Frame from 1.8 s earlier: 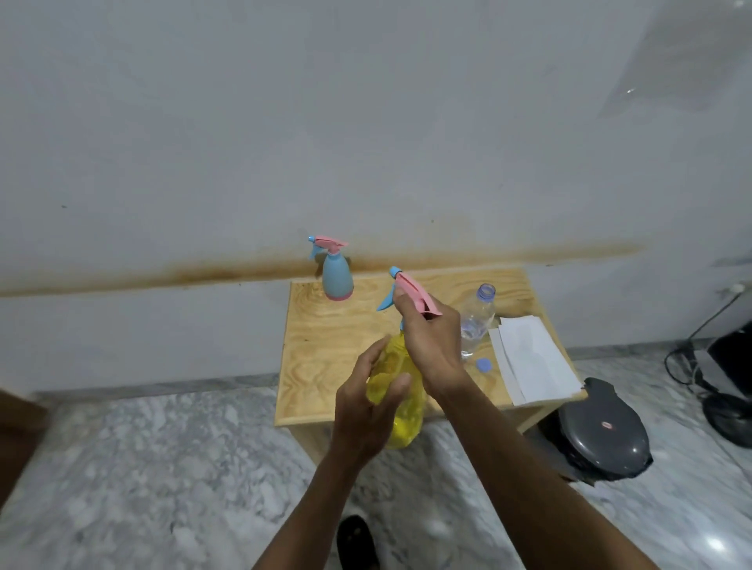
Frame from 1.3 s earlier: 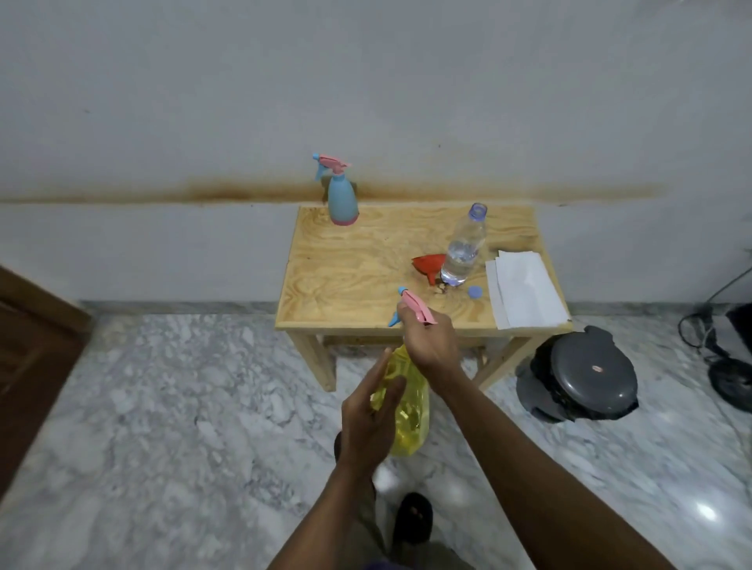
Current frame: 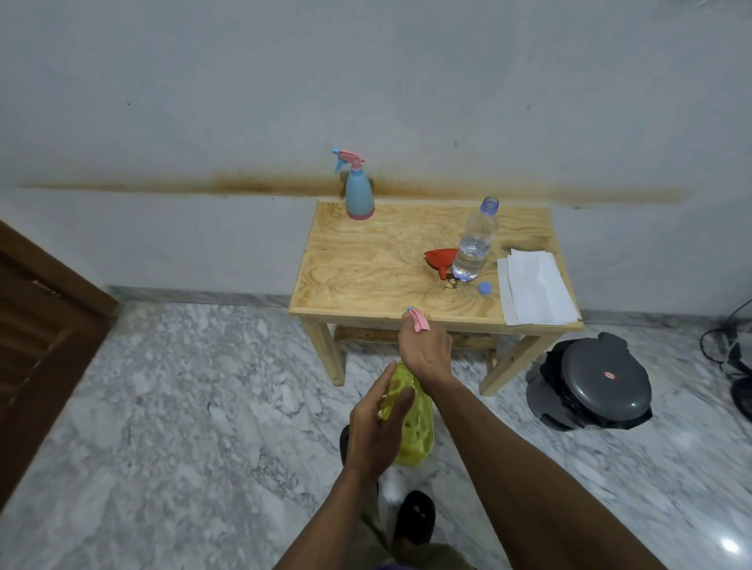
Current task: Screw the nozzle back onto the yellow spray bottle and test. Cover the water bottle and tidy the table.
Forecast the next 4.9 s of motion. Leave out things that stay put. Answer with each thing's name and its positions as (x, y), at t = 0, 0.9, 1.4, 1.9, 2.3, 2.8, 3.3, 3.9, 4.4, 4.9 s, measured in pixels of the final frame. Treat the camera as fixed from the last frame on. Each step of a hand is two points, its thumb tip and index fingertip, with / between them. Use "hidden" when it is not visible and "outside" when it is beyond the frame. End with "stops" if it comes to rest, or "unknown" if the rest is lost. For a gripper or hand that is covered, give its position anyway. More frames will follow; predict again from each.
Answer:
yellow spray bottle: (412, 409) (409, 384) (410, 363) (398, 253) (398, 198) (401, 194) (401, 194) (408, 193) stops
blue bottle cap: (484, 288) (484, 288) (484, 288) (484, 288) hidden hidden hidden hidden hidden (501, 256)
left hand: (411, 389)/(394, 365) (404, 361)/(387, 338) (418, 353)/(396, 324) (416, 251)/(388, 226) (411, 196)/(396, 184) (409, 191)/(399, 186) (410, 191)/(399, 185) (416, 199)/(405, 188) (496, 230)/(478, 209) (500, 225)/(478, 207)
right hand: (412, 311)/(408, 339) (395, 288)/(395, 314) (401, 269)/(400, 293) (388, 197)/(398, 199) (398, 166)/(402, 157) (404, 168)/(408, 158) (404, 167)/(412, 157) (482, 117)/(486, 103) (488, 273)/(490, 272) (495, 260)/(499, 258)

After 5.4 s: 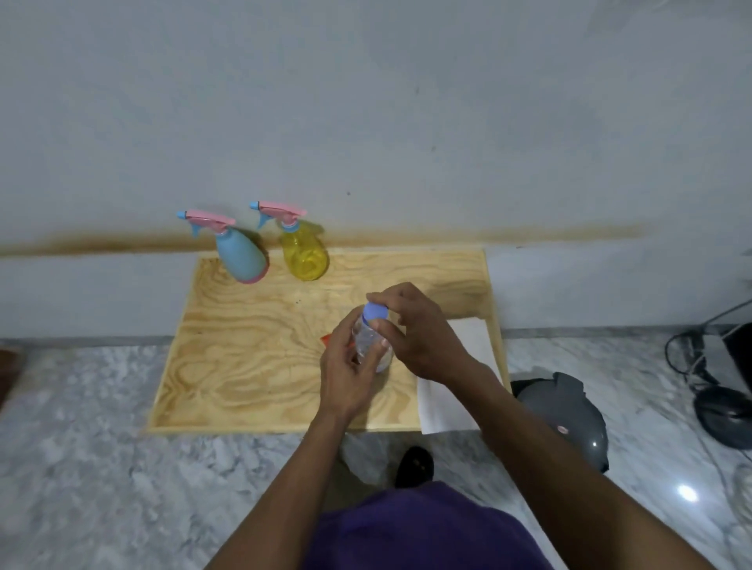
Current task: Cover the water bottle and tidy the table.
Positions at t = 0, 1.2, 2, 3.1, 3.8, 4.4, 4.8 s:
clear plastic water bottle: (372, 341) (372, 344) (371, 341) (369, 337) (365, 333) (401, 292) (449, 233)
blue bottle cap: (375, 313) (371, 315) (373, 312) (371, 313) (365, 305) (418, 248) (461, 195)
red funnel: (327, 340) (327, 340) (327, 340) (343, 342) (330, 343) (343, 282) (390, 251)
left hand: (383, 338)/(361, 306) (382, 341)/(359, 309) (380, 341)/(362, 307) (350, 365)/(343, 366) (315, 346)/(311, 343) (330, 267)/(322, 260) (386, 239)/(384, 231)
right hand: (379, 318)/(372, 294) (367, 323)/(363, 300) (369, 321)/(370, 304) (363, 322)/(380, 308) (357, 314)/(376, 294) (407, 253)/(422, 242) (450, 201)/(466, 192)

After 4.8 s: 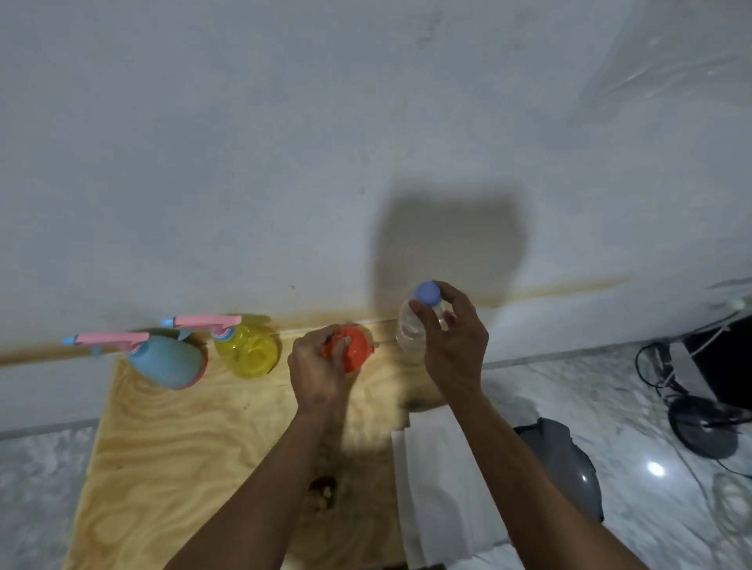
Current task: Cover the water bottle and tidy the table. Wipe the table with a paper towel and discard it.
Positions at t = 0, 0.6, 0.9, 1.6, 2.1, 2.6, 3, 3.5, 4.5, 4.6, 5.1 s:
clear plastic water bottle: (417, 324) (413, 314) (413, 313) (414, 307) stops
blue bottle cap: (428, 294) (425, 279) stops
red funnel: (350, 347) (368, 338) (367, 341) stops
white paper towel: hidden hidden hidden hidden hidden (434, 485) (421, 511) (424, 501) (330, 409) (330, 407) (254, 403)
left hand: (343, 340)/(341, 329) (368, 333)/(359, 327) (370, 337)/(358, 328) (352, 382)/(345, 367) (353, 517)/(348, 488) (377, 534)/(358, 486) (383, 538)/(357, 492) (380, 537)/(357, 490) (129, 536)/(121, 511) (134, 534)/(122, 509) (139, 529)/(125, 500)
right hand: (416, 302)/(433, 286) (414, 288)/(430, 269) (412, 289)/(432, 268) (438, 352)/(459, 330) (429, 499)/(447, 474) (437, 508)/(446, 482) (442, 490)/(445, 498) (432, 471)/(441, 443) (319, 437)/(341, 402) (320, 433)/(340, 400) (246, 431)/(263, 395)

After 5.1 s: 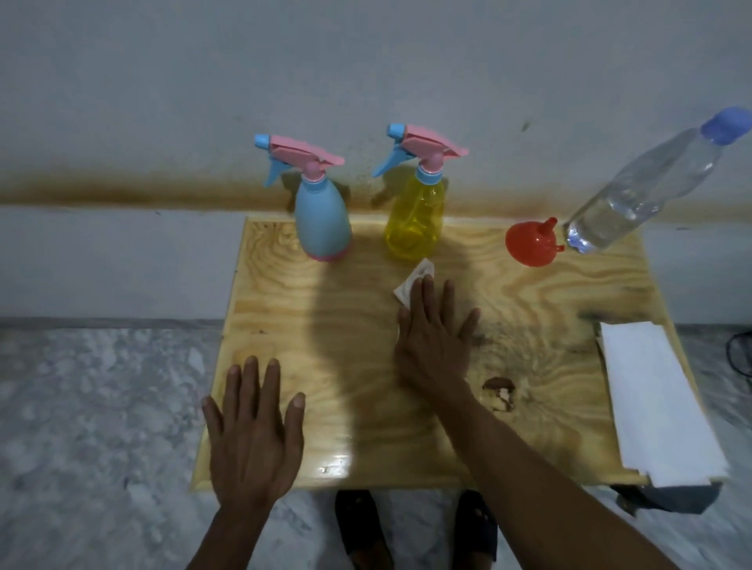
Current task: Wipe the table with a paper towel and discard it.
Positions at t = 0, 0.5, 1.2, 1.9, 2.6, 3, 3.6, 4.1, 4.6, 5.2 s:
white paper towel: (415, 286) (285, 297) (385, 330) (513, 372) (319, 353) (338, 406) (524, 418) outside outside outside
left hand: (294, 397)/(268, 368) (270, 400)/(255, 370) (272, 401)/(253, 373) (271, 403)/(253, 374) (258, 418)/(248, 378) (267, 424)/(259, 390) (406, 455)/(375, 412) (723, 546)/(663, 488) outside outside
right hand: (407, 314)/(423, 279) (284, 326)/(287, 289) (382, 365)/(391, 326) (491, 406)/(519, 368) (311, 391)/(321, 349) (342, 452)/(350, 406) (530, 479)/(529, 429) outside outside outside

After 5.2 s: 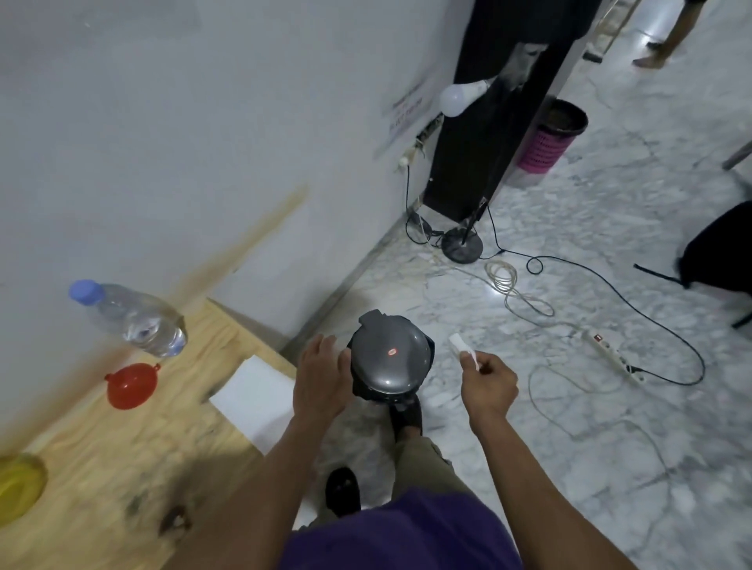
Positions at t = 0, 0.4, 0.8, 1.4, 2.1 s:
white paper towel: (463, 348) (461, 309) (463, 314) (429, 328) hidden
left hand: (340, 354)/(335, 352) (361, 323)/(350, 325) (390, 346)/(375, 340) (400, 357)/(375, 353) (392, 337)/(374, 330)
right hand: (467, 353)/(467, 359) (461, 314)/(463, 323) (459, 330)/(463, 340) (423, 347)/(428, 347) (424, 331)/(435, 323)

